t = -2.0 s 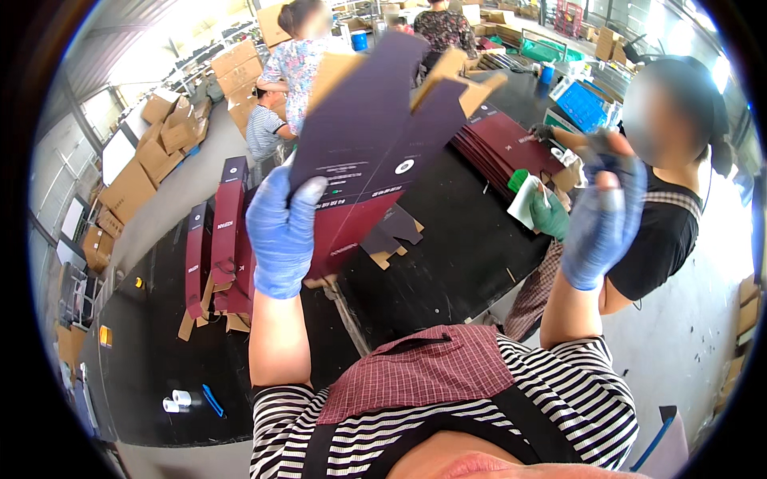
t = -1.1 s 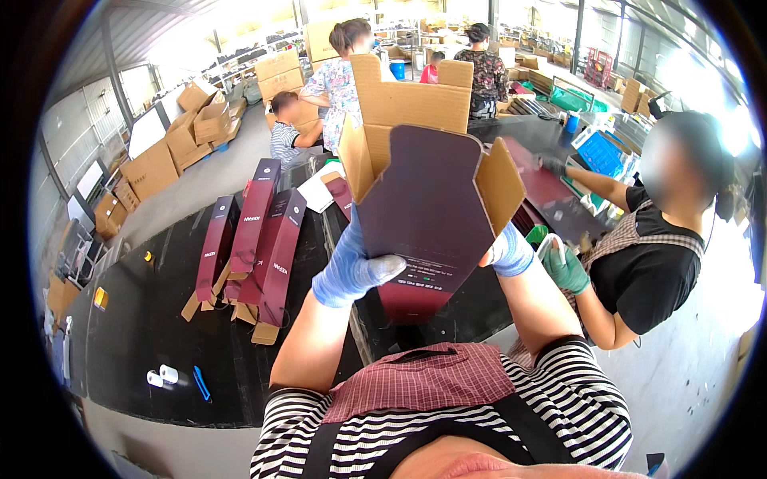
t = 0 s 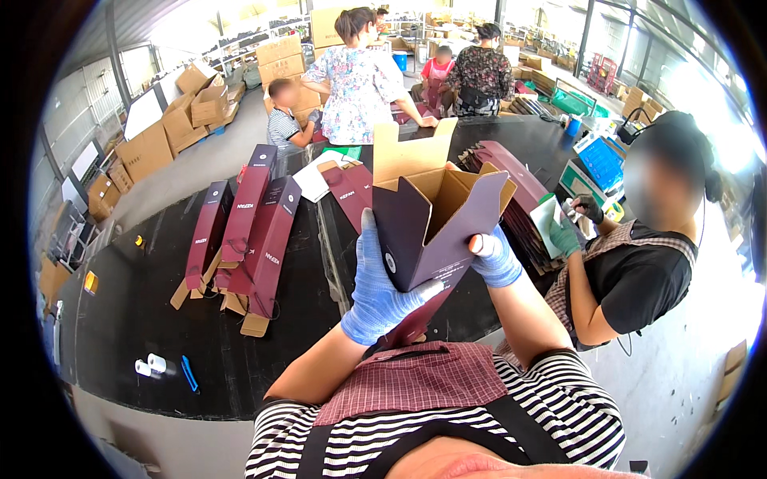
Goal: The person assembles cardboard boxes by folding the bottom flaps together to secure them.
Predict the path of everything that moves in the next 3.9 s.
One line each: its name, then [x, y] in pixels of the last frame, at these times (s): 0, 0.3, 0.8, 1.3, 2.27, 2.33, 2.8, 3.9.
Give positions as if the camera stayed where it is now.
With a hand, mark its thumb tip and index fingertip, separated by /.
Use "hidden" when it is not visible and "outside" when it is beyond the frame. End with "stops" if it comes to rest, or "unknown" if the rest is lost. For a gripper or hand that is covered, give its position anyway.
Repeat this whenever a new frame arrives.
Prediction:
maroon and purple cardboard box: [434, 228] [428, 226] [440, 232] [408, 242] [453, 243] [454, 243] [449, 243] [457, 242]
left hand: [441, 283]/[365, 211] [439, 293]/[360, 224] [433, 293]/[374, 207] [391, 204]/[362, 130] [437, 304]/[428, 208] [436, 308]/[429, 210] [432, 301]/[424, 206] [424, 311]/[428, 226]
right hand: [472, 239]/[448, 177] [465, 269]/[446, 165] [488, 251]/[455, 158] [423, 336]/[471, 193] [476, 301]/[521, 160] [486, 301]/[518, 155] [499, 234]/[483, 193] [491, 256]/[496, 189]

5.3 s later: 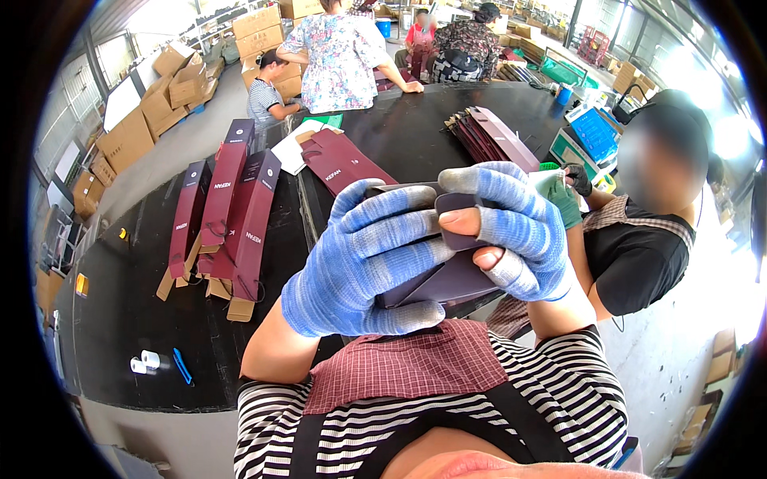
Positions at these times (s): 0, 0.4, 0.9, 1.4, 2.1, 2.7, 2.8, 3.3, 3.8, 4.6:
maroon and purple cardboard box: [441, 245] [448, 251] [464, 247] [476, 252] [477, 258] [475, 259] [472, 259] [438, 244] [471, 210] [170, 208]
left hand: [435, 310]/[450, 241] [450, 318]/[453, 251] [482, 311]/[450, 200] [498, 292]/[464, 198] [505, 300]/[470, 211] [491, 311]/[464, 210] [490, 310]/[460, 212] [452, 312]/[385, 185] [412, 307]/[372, 231] [180, 196]/[155, 170]
right hand: [474, 263]/[450, 217] [476, 258]/[460, 225] [499, 242]/[487, 197] [519, 238]/[512, 199] [523, 239]/[521, 214] [511, 238]/[501, 216] [502, 241]/[493, 204] [517, 295]/[468, 162] [580, 195]/[555, 121] [448, 256]/[444, 252]

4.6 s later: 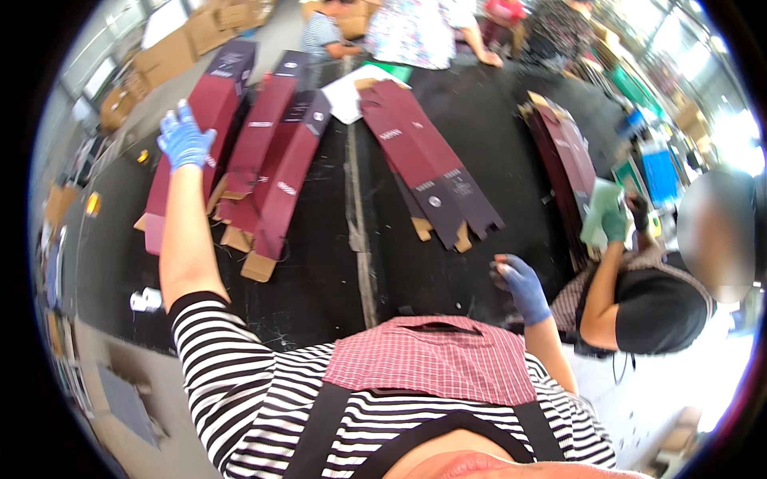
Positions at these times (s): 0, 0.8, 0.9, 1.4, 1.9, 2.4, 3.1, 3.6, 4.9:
maroon and purple cardboard box: [198, 138] [213, 174] stops
maroon and purple cardboard box: [425, 158] [430, 161] [433, 161] [601, 189] [571, 291] [560, 253] [626, 348] [633, 373] [628, 375]
left hand: [210, 129]/[184, 97] [407, 245]/[406, 208] [408, 235]/[405, 196] [489, 172]/[494, 124] [532, 249]/[428, 94] [527, 282]/[504, 105] [586, 318]/[579, 109] [564, 402]/[641, 286] [543, 393]/[591, 306]
right hand: [502, 265]/[497, 257] [486, 216]/[487, 218] [492, 209]/[492, 210] [629, 173]/[606, 117] [537, 326]/[526, 167] [570, 292]/[549, 203] [599, 420]/[712, 230] [610, 409]/[730, 254] [608, 381]/[704, 299]

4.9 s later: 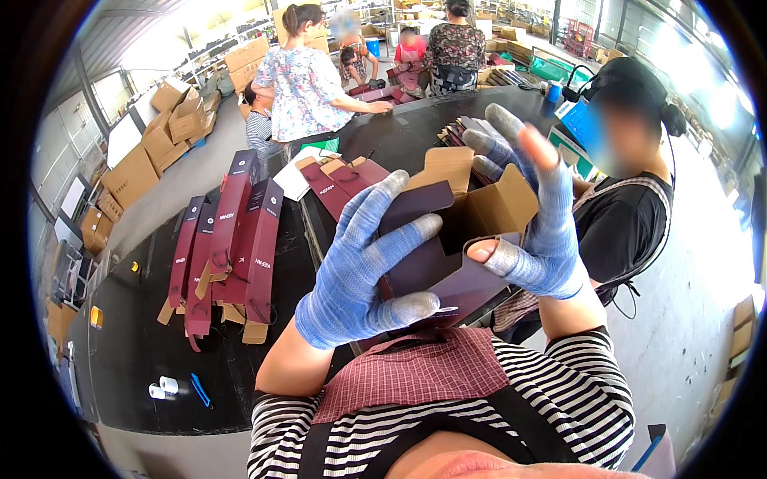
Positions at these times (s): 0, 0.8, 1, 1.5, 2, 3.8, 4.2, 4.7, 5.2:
maroon and purple cardboard box: [453, 239] [456, 238] [449, 241] [455, 232] [461, 246] [471, 255] [469, 252] [466, 248] [452, 251]
left hand: [437, 308]/[430, 221] [453, 306]/[458, 222] [453, 301]/[459, 233] [465, 282]/[456, 225] [479, 296]/[461, 222] [496, 307]/[472, 247] [489, 310]/[461, 244] [483, 310]/[456, 246] [470, 313]/[438, 245]
right hand: [463, 263]/[493, 147] [480, 231]/[471, 145] [483, 233]/[480, 141] [495, 208]/[465, 141] [471, 213]/[455, 201] [485, 231]/[485, 220] [480, 221]/[475, 206] [471, 234]/[465, 201] [494, 255]/[468, 195]

